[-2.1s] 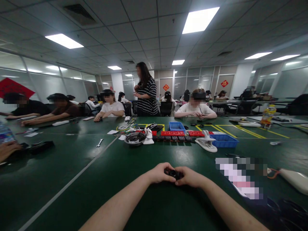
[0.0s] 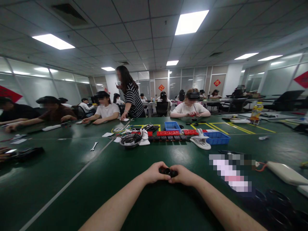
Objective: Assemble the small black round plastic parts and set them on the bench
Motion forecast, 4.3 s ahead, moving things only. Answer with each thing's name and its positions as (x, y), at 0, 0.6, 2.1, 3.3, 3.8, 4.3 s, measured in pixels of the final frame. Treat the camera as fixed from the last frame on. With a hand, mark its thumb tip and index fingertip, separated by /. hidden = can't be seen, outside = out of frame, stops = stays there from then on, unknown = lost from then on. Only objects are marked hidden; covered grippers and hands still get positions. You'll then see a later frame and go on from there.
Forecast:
right hand: (171, 182)/(169, 177) (170, 182)/(167, 175) (165, 181)/(167, 171) (171, 182)/(167, 176) (168, 175)/(171, 173) (169, 182)/(168, 169)

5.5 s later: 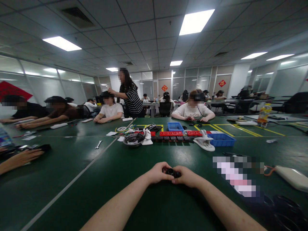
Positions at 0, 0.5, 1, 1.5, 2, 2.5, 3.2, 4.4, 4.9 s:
small black plastic ring: (170, 171) (171, 171) (170, 171) (170, 170) (169, 167) (170, 168) (175, 161) (183, 170) (183, 170)
black round plastic housing: (176, 174) (176, 174) (176, 174) (175, 174) (170, 170) (170, 173) (167, 169) (183, 227) outside
left hand: (174, 180)/(172, 171) (174, 180)/(172, 171) (174, 180)/(171, 171) (174, 179)/(171, 170) (172, 171)/(168, 168) (170, 179)/(169, 163) (172, 177)/(168, 170) outside/(176, 217) outside/(191, 230)
right hand: (174, 182)/(171, 177) (174, 182)/(171, 177) (174, 182)/(171, 177) (173, 182)/(172, 176) (171, 171)/(173, 172) (172, 172)/(173, 162) (175, 166)/(174, 156) outside/(182, 218) unknown

